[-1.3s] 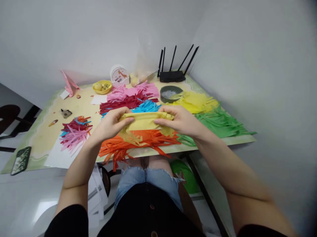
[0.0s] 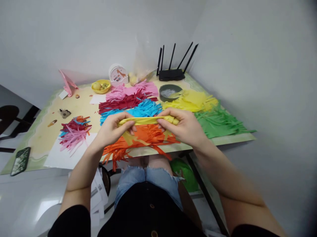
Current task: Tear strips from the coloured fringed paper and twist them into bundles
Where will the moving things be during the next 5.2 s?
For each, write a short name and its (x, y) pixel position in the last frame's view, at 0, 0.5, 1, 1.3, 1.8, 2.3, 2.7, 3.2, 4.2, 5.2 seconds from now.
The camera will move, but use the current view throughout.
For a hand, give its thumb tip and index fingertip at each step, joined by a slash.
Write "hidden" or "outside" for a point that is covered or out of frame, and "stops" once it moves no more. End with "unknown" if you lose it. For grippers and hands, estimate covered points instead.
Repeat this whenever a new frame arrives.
yellow fringed paper sheet: (146, 121) (144, 120) (146, 120) (146, 119) (145, 121) (147, 128) (144, 126) (140, 120) (126, 112) (138, 124)
left hand: (136, 122)/(134, 126) (130, 123)/(133, 125) (134, 123)/(135, 119) (135, 121)/(136, 118) (130, 125)/(131, 127) (143, 129)/(144, 133) (137, 127)/(142, 124) (137, 112)/(140, 111) (127, 100)/(125, 103) (143, 109)/(141, 112)
right hand: (157, 121)/(156, 121) (160, 122)/(155, 123) (160, 120)/(155, 115) (160, 119)/(158, 118) (162, 123)/(157, 125) (161, 131)/(152, 136) (144, 126)/(143, 129) (136, 111)/(136, 111) (168, 91)/(168, 91) (143, 108)/(145, 107)

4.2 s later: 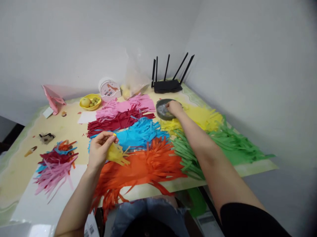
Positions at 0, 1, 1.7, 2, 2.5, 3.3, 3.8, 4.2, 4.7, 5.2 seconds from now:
yellow fringed paper sheet: (116, 152) (132, 186) (134, 194) (137, 189) (126, 216) (126, 217) (126, 215) (129, 210) (129, 208) (130, 213)
left hand: (116, 136)/(114, 137) (136, 165)/(135, 163) (135, 175)/(136, 177) (137, 175)/(139, 175) (137, 192)/(133, 181) (133, 188)/(132, 176) (134, 184)/(131, 177) (135, 180)/(133, 172) (136, 181)/(136, 173) (136, 180)/(135, 178)
right hand: (166, 108)/(165, 107) (136, 164)/(139, 159) (135, 177)/(136, 170) (137, 174)/(139, 165) (135, 181)/(134, 181) (135, 179)/(133, 179) (140, 180)/(131, 180) (141, 176)/(135, 175) (137, 176)/(136, 172) (134, 188)/(136, 176)

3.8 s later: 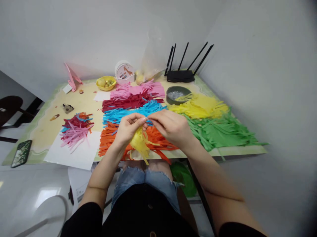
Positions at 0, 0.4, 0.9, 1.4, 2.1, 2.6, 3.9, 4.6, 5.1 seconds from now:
yellow fringed paper sheet: (140, 141) (142, 140) (142, 138) (143, 139) (140, 141) (141, 141) (139, 138) (139, 136) (141, 132)
left hand: (150, 118)/(145, 122) (149, 118)/(146, 122) (151, 118)/(149, 120) (149, 120)/(148, 121) (150, 122)/(144, 124) (149, 124)/(146, 124) (147, 120)/(143, 121) (148, 117)/(143, 118) (148, 113)/(145, 113)
right hand: (152, 120)/(145, 121) (153, 119)/(148, 121) (150, 119)/(149, 118) (149, 121)/(150, 119) (148, 123)/(147, 123) (148, 123)/(147, 122) (147, 121)/(144, 121) (149, 118)/(145, 118) (148, 114)/(145, 114)

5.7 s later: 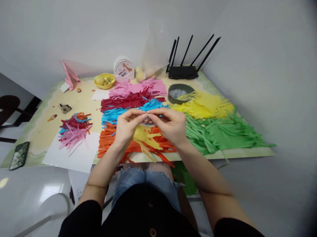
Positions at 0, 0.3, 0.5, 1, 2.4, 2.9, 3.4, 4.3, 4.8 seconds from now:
yellow fringed paper sheet: (143, 135) (142, 132) (142, 131) (141, 134) (144, 135) (144, 132) (149, 134) (145, 136) (147, 141)
left hand: (150, 116)/(145, 115) (148, 113)/(144, 113) (149, 114)/(145, 114) (149, 114)/(145, 115) (150, 116)/(147, 118) (147, 118)/(145, 117) (147, 117)/(146, 116) (148, 120)/(144, 120) (149, 123)/(145, 122)
right hand: (148, 115)/(146, 115) (150, 114)/(149, 114) (149, 115)/(146, 114) (149, 116)/(147, 117) (150, 117)/(146, 118) (151, 115)/(147, 117) (151, 114)/(147, 114) (147, 121)/(147, 119) (147, 124)/(148, 122)

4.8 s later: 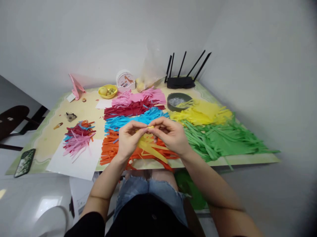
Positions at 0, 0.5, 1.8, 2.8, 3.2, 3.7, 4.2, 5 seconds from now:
yellow fringed paper sheet: (147, 142) (145, 141) (146, 138) (72, 143) (77, 140) stops
left hand: (149, 128)/(146, 128) (149, 123)/(143, 125) (148, 126)/(144, 127) (88, 141)/(92, 140) (156, 134)/(156, 131) (235, 149)/(228, 144) (238, 145)/(229, 142) (229, 140)/(225, 138)
right hand: (147, 130)/(149, 128) (159, 115)/(159, 114) (151, 119)/(155, 120) (192, 147)/(189, 145) (251, 154)/(239, 143) (244, 144)/(238, 144) (246, 143)/(242, 141) (241, 146)/(234, 142)

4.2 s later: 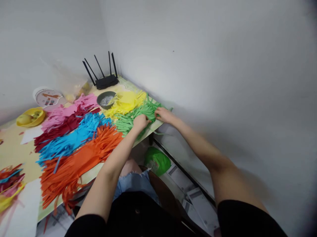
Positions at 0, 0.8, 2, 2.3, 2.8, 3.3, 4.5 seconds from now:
green fringed paper sheet: hidden (148, 119) (69, 87) (60, 129) (48, 148) (43, 159) (44, 161)
left hand: (151, 122)/(148, 122) (146, 121)/(145, 120) (41, 85)/(45, 92) (48, 140)/(46, 142) (44, 154)/(48, 149) (19, 173)/(30, 162) (35, 170)/(30, 176)
right hand: (157, 118)/(155, 117) (151, 122)/(149, 121) (152, 126)/(150, 125) (101, 133)/(101, 123) (51, 145)/(52, 146) (59, 148)/(48, 153) (46, 160)/(66, 156)

